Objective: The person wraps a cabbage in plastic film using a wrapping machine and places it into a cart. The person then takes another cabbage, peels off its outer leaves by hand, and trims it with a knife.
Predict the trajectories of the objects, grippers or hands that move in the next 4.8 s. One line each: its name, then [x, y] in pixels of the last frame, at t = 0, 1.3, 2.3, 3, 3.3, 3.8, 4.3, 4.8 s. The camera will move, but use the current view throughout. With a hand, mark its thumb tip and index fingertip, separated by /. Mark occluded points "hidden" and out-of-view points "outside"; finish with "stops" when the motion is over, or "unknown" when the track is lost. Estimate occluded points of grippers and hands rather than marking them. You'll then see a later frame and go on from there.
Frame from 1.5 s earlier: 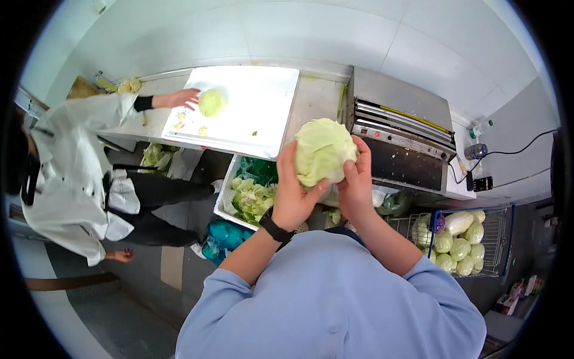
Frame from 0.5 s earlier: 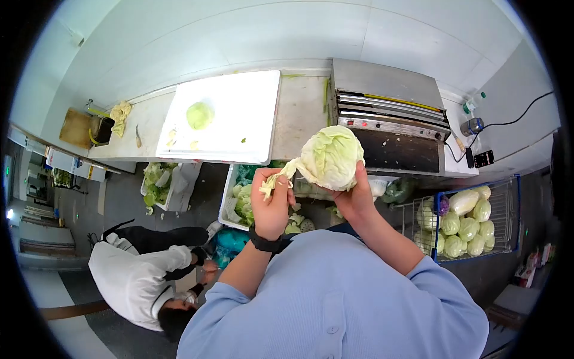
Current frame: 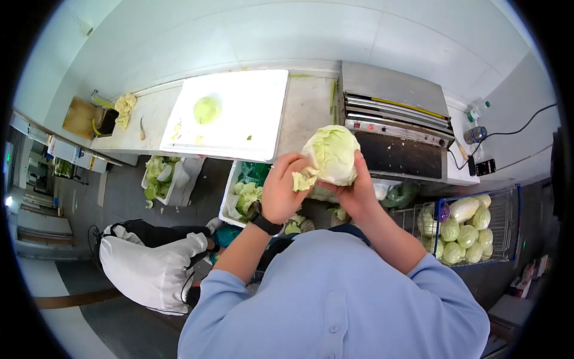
pale green cabbage: [332, 155] [331, 151] [348, 156] [403, 155] [404, 158] [416, 152] [416, 153] [410, 153]
wooden-handled knife: [462, 149] [462, 149] [462, 149] [462, 149] [462, 149] [462, 149] [459, 142] [457, 135]
left hand: [312, 183]/[309, 162] [280, 197]/[265, 167] [308, 160]/[325, 157] [405, 154]/[391, 137] [410, 157]/[395, 139] [414, 149]/[403, 124] [417, 170]/[415, 134] [413, 174]/[406, 137]
right hand: [356, 151]/[335, 146] [365, 145]/[320, 145] [364, 164]/[363, 133] [408, 168]/[414, 154] [413, 156]/[408, 159] [429, 152]/[423, 149] [458, 147]/[458, 146] [460, 142]/[460, 142]

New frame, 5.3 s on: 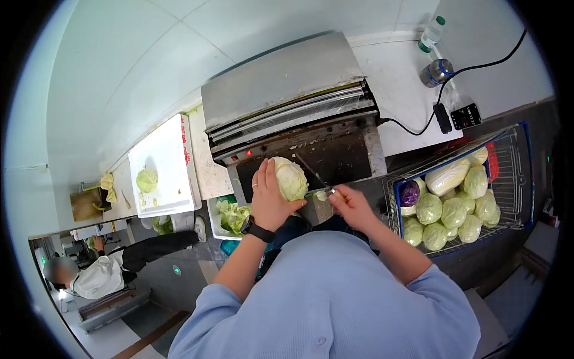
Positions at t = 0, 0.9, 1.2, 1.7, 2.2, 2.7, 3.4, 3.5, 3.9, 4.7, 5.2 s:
pale green cabbage: [287, 180] [255, 181] [271, 192] [267, 178] [266, 176] [270, 178] [271, 177] [271, 176] [275, 175] [251, 187] [219, 122]
wooden-handled knife: [317, 176] [287, 166] [308, 185] [305, 186] [304, 186] [298, 169] [399, 116] [400, 100] [387, 92] [374, 118] [374, 118]
left hand: [300, 201]/[273, 161] [273, 192]/[247, 171] [282, 202]/[270, 166] [288, 195]/[266, 152] [287, 194]/[269, 152] [290, 197]/[272, 156] [278, 187]/[266, 152] [273, 182]/[264, 151] [280, 179]/[266, 154] [236, 181]/[252, 171] [230, 128]/[234, 96]
right hand: [328, 197]/[329, 196] [283, 191]/[287, 179] [303, 212]/[309, 201] [309, 198]/[314, 200] [309, 197]/[316, 199] [306, 186]/[315, 190] [404, 135]/[410, 128] [407, 116]/[410, 110] [394, 96]/[398, 89] [295, 175]/[288, 168] [258, 100]/[272, 93]

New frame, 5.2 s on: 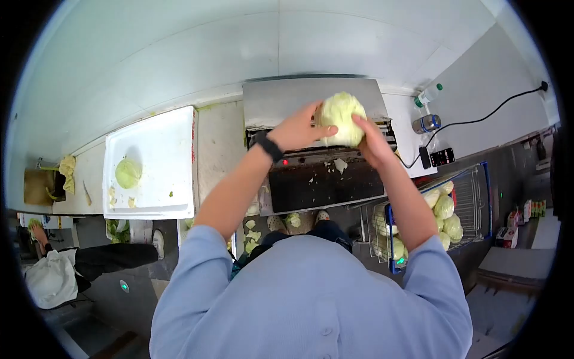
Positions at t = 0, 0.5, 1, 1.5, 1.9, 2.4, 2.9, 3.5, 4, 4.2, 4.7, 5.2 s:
pale green cabbage: [342, 119] [339, 92] [344, 99] [345, 97] [341, 97] [344, 101] [318, 120] [320, 102] [329, 103] [333, 102] stops
cabbage stem slice: [341, 165] [341, 165] [341, 165] [339, 165] [338, 164] [342, 187] [352, 165] hidden hidden hidden hidden hidden
left hand: [337, 129]/[327, 103] [325, 110]/[318, 80] [325, 116]/[315, 91] [326, 102]/[315, 88] [332, 109]/[316, 76] [336, 117]/[328, 81] [154, 195]/[141, 184] [169, 270]/[156, 264] [179, 226]/[168, 213] [185, 223]/[174, 210] [211, 218]/[199, 205] [266, 175]/[269, 169]
right hand: [354, 114]/[346, 112] [336, 98]/[339, 87] [339, 118]/[341, 90] [346, 161]/[351, 156] [341, 168]/[346, 165] [347, 188]/[349, 185] [342, 180]/[349, 175] [295, 116]/[293, 96] [329, 117]/[331, 74] [333, 115]/[334, 73] [335, 117]/[335, 75] [375, 113]/[378, 102]

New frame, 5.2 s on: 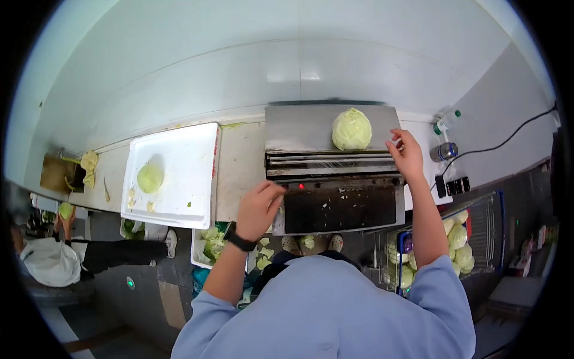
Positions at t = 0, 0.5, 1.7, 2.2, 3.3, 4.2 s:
clear plastic film: [334, 164] [334, 164] [359, 163] [357, 161] [363, 178] [373, 189]
left hand: [279, 198]/[282, 192] [307, 175]/[307, 174] [313, 169]/[312, 168] [314, 162]/[312, 157] [316, 186]/[315, 184] [318, 212]/[320, 208]
right hand: [389, 143]/[393, 132] [407, 178]/[409, 174] [403, 169]/[400, 165] [400, 162]/[401, 157] [409, 178]/[410, 175] [429, 198]/[431, 196]

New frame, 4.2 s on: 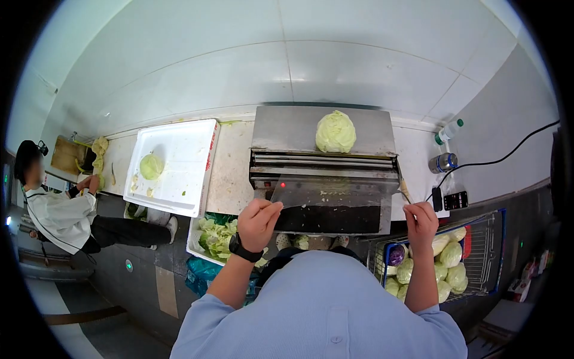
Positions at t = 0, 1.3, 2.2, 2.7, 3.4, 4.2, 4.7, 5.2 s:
clear plastic film: [339, 192] [335, 132] [350, 134] [350, 130] [338, 139] stops
left hand: [279, 209]/[279, 205] [289, 96]/[287, 97] [341, 115]/[338, 105] [334, 108]/[335, 114] [329, 108]/[328, 117] [332, 120]/[327, 120] [327, 119]/[318, 137] [325, 118]/[315, 137]
right hand: [407, 209]/[408, 207] [374, 100]/[378, 101] [374, 114]/[379, 109] [367, 94]/[364, 91] [349, 108]/[346, 121] [357, 113]/[354, 119] [354, 119]/[349, 130] [353, 119]/[349, 126]

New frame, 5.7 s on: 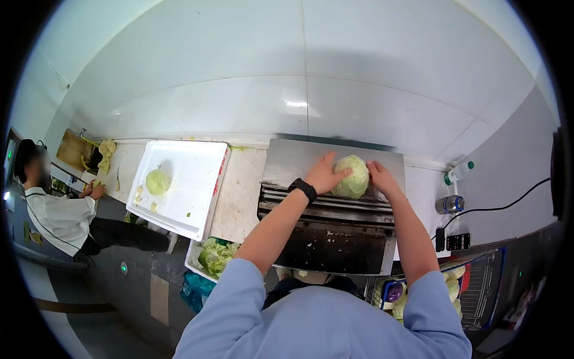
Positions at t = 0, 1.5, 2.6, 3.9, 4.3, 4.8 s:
pale green cabbage: [351, 177] [349, 237] [334, 268] outside outside outside
clear plastic film: [351, 181] [357, 228] [340, 244] outside outside outside
left hand: [348, 171]/[332, 152] [344, 261]/[338, 217] [320, 287]/[321, 254] [303, 354]/[303, 354] outside outside/[293, 345]
right hand: [368, 160]/[366, 166] [349, 260]/[362, 221] [333, 287]/[343, 249] outside/[331, 353] outside outside

